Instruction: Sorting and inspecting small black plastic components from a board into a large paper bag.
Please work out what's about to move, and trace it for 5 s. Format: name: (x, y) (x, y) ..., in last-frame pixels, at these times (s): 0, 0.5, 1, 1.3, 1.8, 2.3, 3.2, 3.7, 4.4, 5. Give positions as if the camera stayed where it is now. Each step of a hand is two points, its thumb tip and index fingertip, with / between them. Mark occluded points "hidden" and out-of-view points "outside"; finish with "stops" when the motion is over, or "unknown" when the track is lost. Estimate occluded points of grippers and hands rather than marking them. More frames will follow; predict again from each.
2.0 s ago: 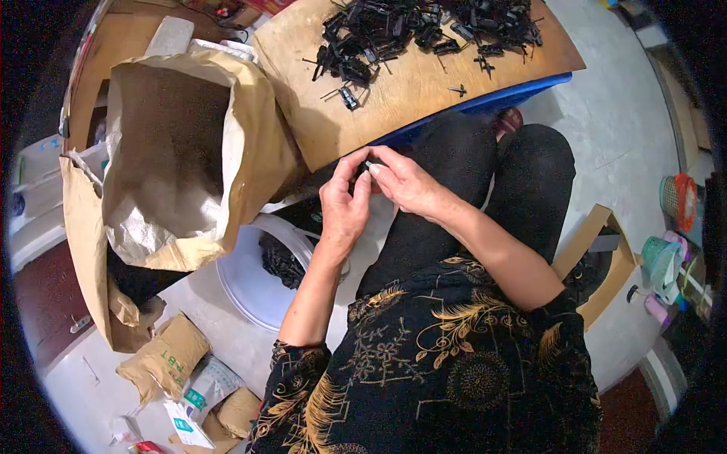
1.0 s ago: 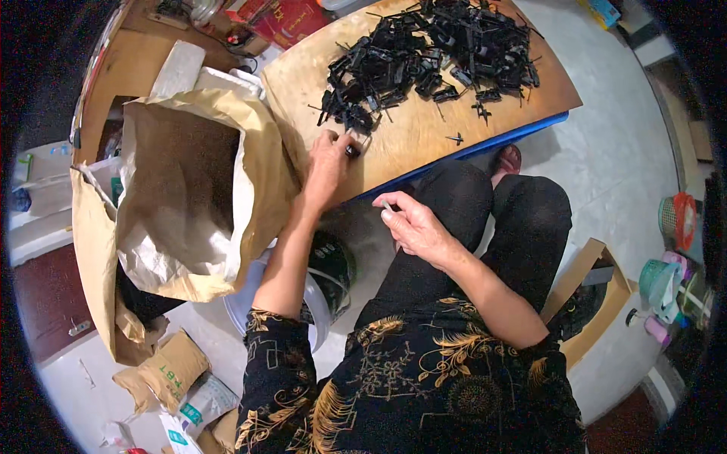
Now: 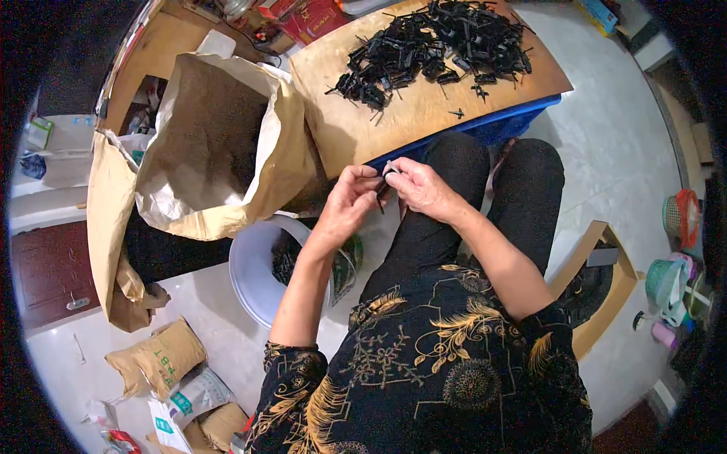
small metal trimming blade: (393, 167) (396, 169) (391, 169) (386, 174) (382, 172) (389, 170) (382, 179) (380, 175) (393, 165) (403, 156)
black plastic component: (383, 185) (389, 188) (382, 171) (379, 166) (374, 166) (375, 176) (376, 175) (371, 170) hidden hidden
left hand: (382, 196)/(375, 174) (390, 200)/(386, 185) (382, 184)/(382, 168) (382, 180)/(382, 164) (379, 176)/(379, 161) (369, 179)/(372, 161) (385, 188)/(381, 174) (379, 182)/(372, 167) (384, 123)/(369, 120) (364, 138)/(361, 139)
right hand: (388, 175)/(385, 176) (387, 177)/(391, 184) (395, 166)/(385, 173) (388, 174)/(380, 168) (385, 173)/(380, 163) (386, 174)/(374, 172) (386, 181)/(385, 193) (384, 177)/(385, 181) (389, 169)/(385, 165) (395, 161)/(394, 154)

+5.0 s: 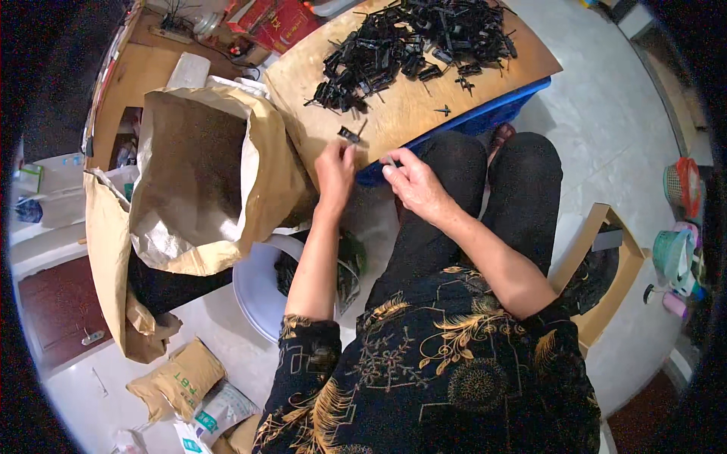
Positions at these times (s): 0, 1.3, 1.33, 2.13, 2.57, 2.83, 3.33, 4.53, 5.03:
small metal trimming blade: (392, 162) (380, 184) (378, 183) (367, 187) (369, 182) (365, 176) (389, 165) (373, 180) (372, 183)
black plastic component: (349, 135) (366, 198) (363, 197) (358, 189) (363, 186) (353, 180) (364, 192) (370, 177) (368, 185)
left hand: (351, 146)/(347, 147) (378, 212)/(363, 183) (375, 210)/(361, 183) (375, 200)/(362, 181) (371, 191)/(362, 173) (364, 182)/(354, 167) (353, 190)/(361, 169) (371, 190)/(367, 171) (371, 194)/(366, 176)
right hand: (385, 169)/(383, 161) (375, 186)/(371, 191) (375, 186)/(372, 191) (374, 189)/(374, 189) (373, 186)/(377, 187) (373, 179)/(373, 176) (377, 183)/(372, 182) (375, 180)/(365, 171) (374, 184)/(364, 181)

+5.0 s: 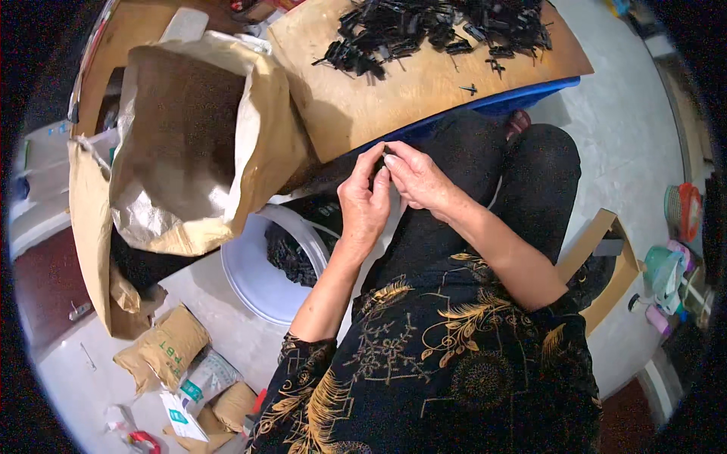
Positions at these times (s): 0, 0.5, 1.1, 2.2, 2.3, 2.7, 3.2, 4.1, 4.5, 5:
small metal trimming blade: (386, 157) (388, 163) (410, 145) (404, 148) (406, 148) (422, 124) (407, 146) (394, 178) (394, 160) (382, 168)
black plastic component: hidden hidden hidden (368, 78) (374, 82) (380, 97) (395, 167) (388, 189) (379, 174) (374, 167)
left hand: (384, 169)/(381, 148) (262, 252)/(252, 243) (361, 69)/(347, 64) (353, 66)/(350, 72) (356, 72)/(356, 77) (368, 108)/(361, 99) (377, 185)/(369, 163) (402, 222)/(393, 167) (396, 189)/(388, 162) (392, 177)/(380, 162)
right hand: (388, 158)/(377, 153) (389, 167)/(379, 162) (405, 152)/(396, 149) (397, 156)/(389, 154) (399, 155)/(391, 154) (420, 130)/(410, 130) (413, 151)/(401, 160) (396, 184)/(393, 176) (397, 164)/(394, 165) (388, 170)/(391, 174)

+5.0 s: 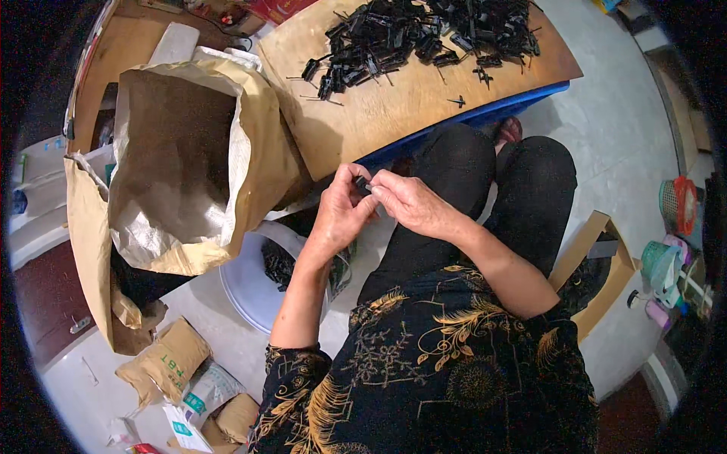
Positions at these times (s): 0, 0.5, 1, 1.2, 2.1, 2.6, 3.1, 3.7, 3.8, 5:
small metal trimming blade: (370, 187) (363, 179) (386, 167) (389, 180) (374, 178) (375, 172) (380, 164) (381, 166) (380, 165) (384, 176)
black plastic component: (362, 186) (353, 184) (360, 193) (374, 205) (368, 176) (372, 171) (366, 155) hidden hidden hidden
black plastic component: (325, 89) (325, 89) (325, 89) (325, 89) (325, 89) (325, 89) (325, 89) (316, 97) (313, 100) (370, 199)
left hand: (380, 195)/(368, 181) (366, 187)/(355, 172) (355, 191)/(358, 163) (368, 205)/(378, 176) (369, 189)/(367, 161) (374, 180)/(371, 157) (370, 160)/(371, 142) (303, 101)/(306, 109) (301, 105)/(304, 113) (378, 204)/(365, 176)
right hand: (376, 189)/(379, 192) (371, 182)/(373, 184) (378, 181)/(371, 182) (380, 190)/(373, 190) (378, 181)/(364, 177) (379, 173)/(367, 168) (385, 172)/(374, 163) (379, 171)/(368, 166) (379, 170)/(368, 166) (385, 179)/(379, 184)

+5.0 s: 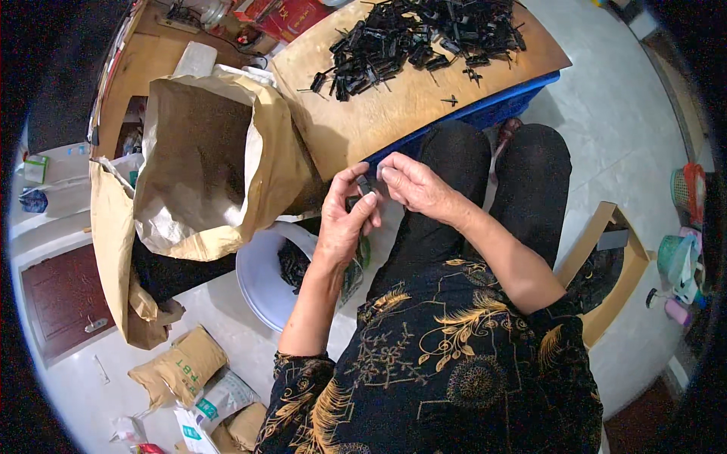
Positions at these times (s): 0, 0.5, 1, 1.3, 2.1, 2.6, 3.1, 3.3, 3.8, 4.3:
small metal trimming blade: (382, 170) (371, 181) (369, 171) (379, 164) (394, 167) (373, 174) (375, 174) (372, 174) (376, 174) (389, 169)
black plastic component: (365, 186) (362, 176) (361, 170) (347, 164) (384, 184) (367, 171) (370, 168) (366, 169) hidden hidden
left hand: (377, 196)/(365, 172) (378, 190)/(370, 173) (370, 179)/(362, 163) (347, 166)/(344, 147) (383, 195)/(383, 169) (368, 184)/(365, 164) (373, 181)/(370, 161) (370, 180)/(368, 159) (290, 272)/(285, 261) (326, 117)/(323, 99)
right hand: (382, 172)/(378, 179) (377, 182)/(380, 185) (374, 175)/(375, 173) (380, 168)/(376, 164) (379, 182)/(379, 179) (377, 174)/(367, 168) (376, 173)/(368, 165) (372, 174)/(363, 166) (375, 177)/(367, 178) (385, 173)/(379, 174)

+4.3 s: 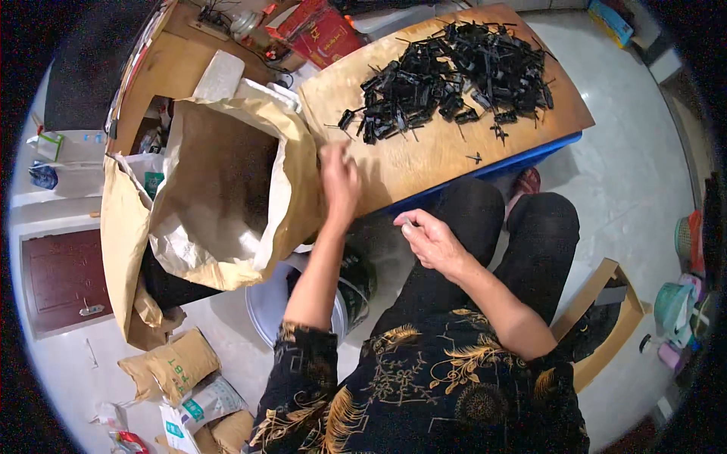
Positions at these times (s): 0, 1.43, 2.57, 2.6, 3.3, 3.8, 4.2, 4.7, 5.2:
small metal trimming blade: (407, 222) (412, 204) (412, 199) (411, 200) (403, 210) (395, 222) (396, 221) (395, 221) (403, 228)
black plastic component: (345, 118) (379, 202) (404, 227) (404, 228) (396, 232) (391, 222) (393, 217) (389, 226) (390, 244)
left hand: (349, 160)/(348, 141) (385, 204)/(377, 190) (399, 239)/(368, 208) (401, 240)/(370, 208) (398, 239)/(394, 216) (393, 230)/(390, 211) (394, 228)/(391, 207) (390, 229)/(389, 209) (378, 246)/(388, 215)
right hand: (403, 227)/(397, 226) (399, 217)/(400, 209) (405, 212)/(401, 208) (404, 213)/(400, 208) (402, 217)/(395, 218) (400, 225)/(391, 215) (399, 225)/(391, 214) (397, 225)/(387, 220) (399, 236)/(392, 239)

